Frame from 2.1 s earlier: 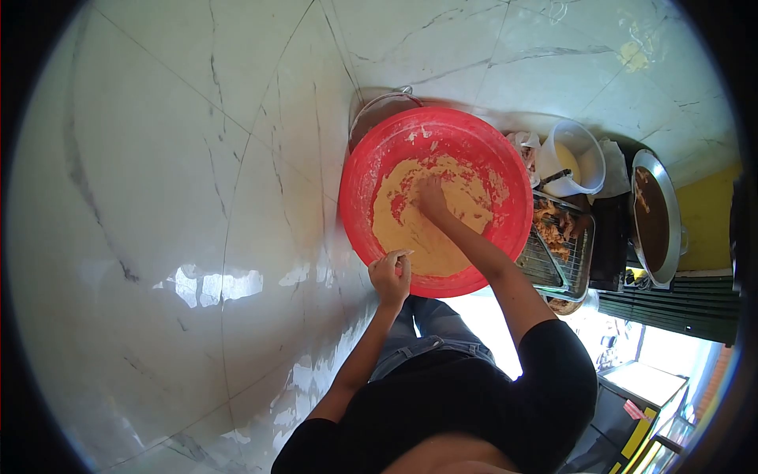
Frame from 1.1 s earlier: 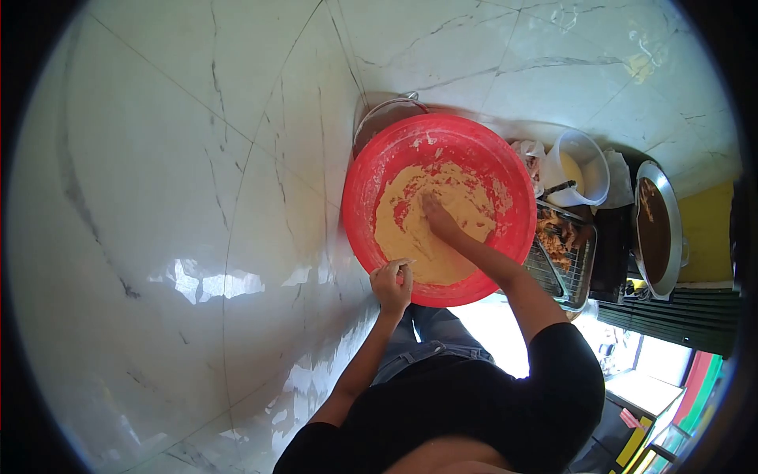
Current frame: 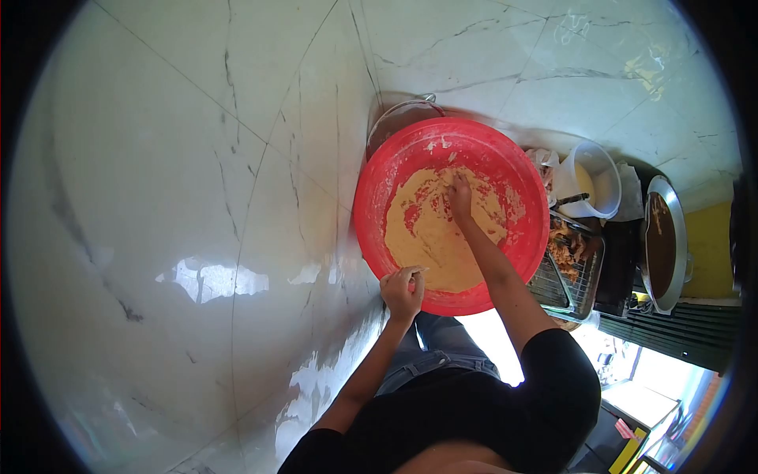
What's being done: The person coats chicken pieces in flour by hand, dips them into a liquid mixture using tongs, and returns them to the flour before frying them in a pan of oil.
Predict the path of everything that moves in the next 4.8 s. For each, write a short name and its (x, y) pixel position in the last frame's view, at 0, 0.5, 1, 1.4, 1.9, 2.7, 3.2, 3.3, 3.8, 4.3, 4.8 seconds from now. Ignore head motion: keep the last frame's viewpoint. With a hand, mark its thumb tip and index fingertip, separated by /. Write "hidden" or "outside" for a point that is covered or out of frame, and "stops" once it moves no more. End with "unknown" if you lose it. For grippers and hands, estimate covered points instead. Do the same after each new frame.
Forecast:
right hand: (449, 187)/(452, 172) (409, 235)/(401, 229) (442, 238)/(438, 234) (450, 262)/(449, 259) (457, 255)/(459, 244) (437, 245)/(440, 238) (432, 271)/(432, 261) (433, 267)/(436, 257) (426, 241)/(418, 228) (422, 235)/(418, 225) (418, 217)/(418, 201)

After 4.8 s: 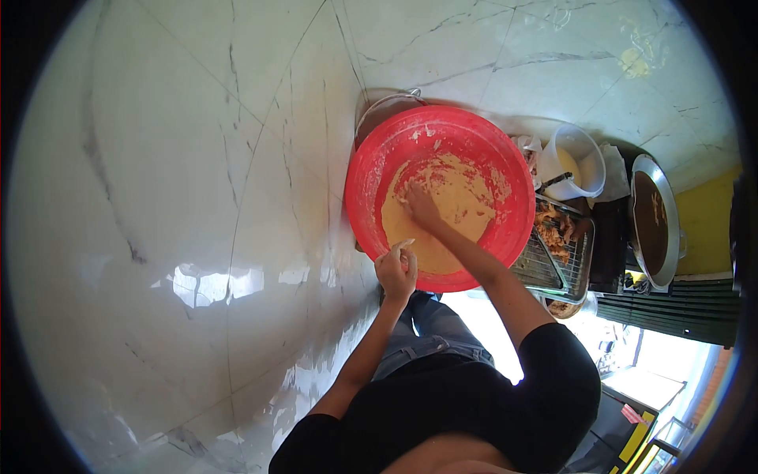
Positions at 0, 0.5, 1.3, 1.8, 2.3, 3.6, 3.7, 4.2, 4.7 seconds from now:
right hand: (408, 204)/(406, 189) (404, 207)/(414, 185) (403, 185)/(419, 168) (410, 177)/(421, 158) (394, 190)/(402, 172) (413, 218)/(404, 206) (420, 226)/(411, 217) (406, 225)/(408, 204) (409, 234)/(406, 217)

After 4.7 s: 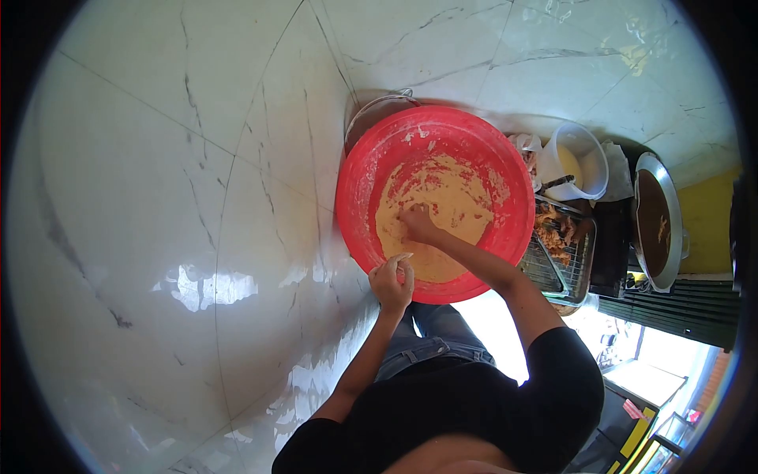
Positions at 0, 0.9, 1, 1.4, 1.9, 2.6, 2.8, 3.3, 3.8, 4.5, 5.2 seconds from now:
broad flour-coated chicken piece: (406, 214) (421, 162) stops
left hand: (408, 263)/(407, 255) (408, 264)/(407, 257) (408, 262)/(408, 256) (407, 262)/(407, 255) (415, 261)/(414, 254) (414, 261)/(412, 252) (415, 262)/(413, 253) (420, 241)/(410, 237) (431, 236)/(419, 238) (442, 244)/(438, 241) (448, 229)/(450, 229)
right hand: (404, 240)/(401, 222) (417, 184)/(419, 162) (417, 184)/(420, 163) (420, 181)/(431, 163) (407, 181)/(415, 161) (436, 251)/(444, 242) (436, 265)/(447, 253) (437, 256)/(439, 232) (481, 243)/(488, 239) (489, 240)/(491, 240) (453, 219)/(449, 219)

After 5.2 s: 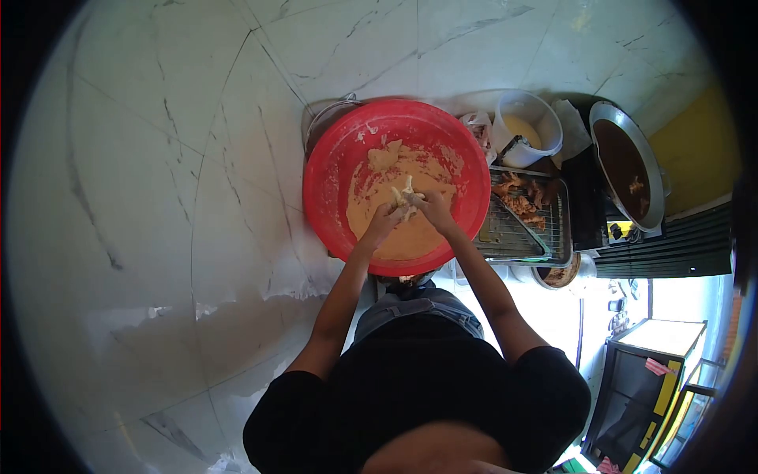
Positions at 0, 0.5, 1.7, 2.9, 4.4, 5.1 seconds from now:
broad flour-coated chicken piece: (383, 158) (383, 158) (383, 158) (380, 157) (529, 203) (651, 195)
pronged flour-coated chicken piece: (404, 197) (407, 197) (400, 201) (361, 191) (478, 194) (591, 220)
left hand: (406, 208)/(410, 209) (417, 209)/(418, 210) (395, 186)/(399, 183) (365, 195)/(371, 197) (468, 209)/(472, 204) (587, 230)/(584, 226)
right hand: (407, 196)/(406, 199) (408, 191)/(406, 191) (405, 220)/(406, 222) (387, 161)/(402, 152) (544, 211)/(540, 205) (655, 191)/(655, 187)

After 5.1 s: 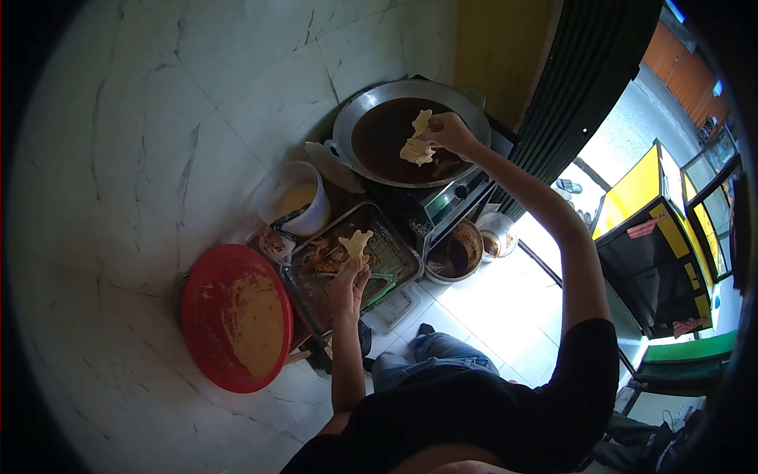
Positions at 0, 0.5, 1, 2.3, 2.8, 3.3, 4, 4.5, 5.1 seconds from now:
metal tongs with green handle: (370, 276) (370, 276) (370, 276) (370, 276) (370, 276) (346, 277) (349, 265) (328, 247) (417, 142)
broad flour-coated chicken piece: (417, 148) (390, 170) (388, 164) hidden hidden hidden hidden hidden hidden
pronged flour-coated chicken piece: (356, 245) (354, 245) (359, 220) (402, 170) (394, 171) hidden hidden hidden hidden
left hand: (353, 261)/(357, 254) (353, 259)/(357, 254) (366, 233)/(370, 225) (423, 247)/(414, 231) (367, 287)/(363, 279) (336, 319)/(334, 313) (380, 300)/(384, 294) (338, 239)/(346, 231) (381, 210)/(385, 203)
right hand: (420, 138)/(422, 132) (390, 166)/(381, 161) (396, 195)/(395, 191) (411, 166)/(409, 160) (366, 243)/(367, 238) (369, 283)/(370, 269) (377, 260)/(378, 254) (374, 265)/(371, 267) (451, 172)/(449, 162)

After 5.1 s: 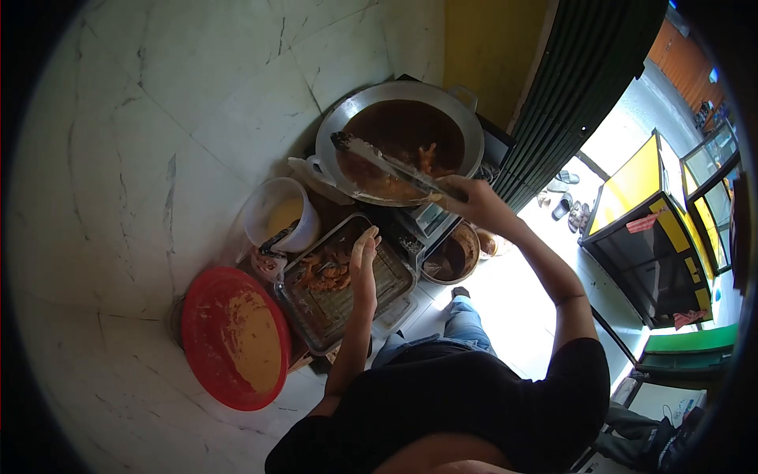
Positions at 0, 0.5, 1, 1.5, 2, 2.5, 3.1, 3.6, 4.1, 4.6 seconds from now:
metal tongs with green handle: (399, 169) (475, 116) (457, 123) (450, 120) (446, 119) (446, 112) (456, 96) (462, 99) (470, 117) (471, 118)
golden fried chicken piece: (426, 158) (426, 158) hidden hidden hidden (403, 141) (399, 120) (398, 124) (402, 143) (402, 145)
left hand: (366, 240)/(371, 228) (410, 244)/(393, 243) (419, 244)/(396, 247) stops
right hand: (439, 200)/(436, 186) (496, 119)/(477, 99) (474, 121)/(457, 110) (467, 121)/(457, 109) (464, 120)/(455, 110) (466, 116)/(453, 101) (480, 104)/(463, 83) (485, 109)/(469, 86) (491, 124)/(481, 104) (492, 126)/(480, 105)

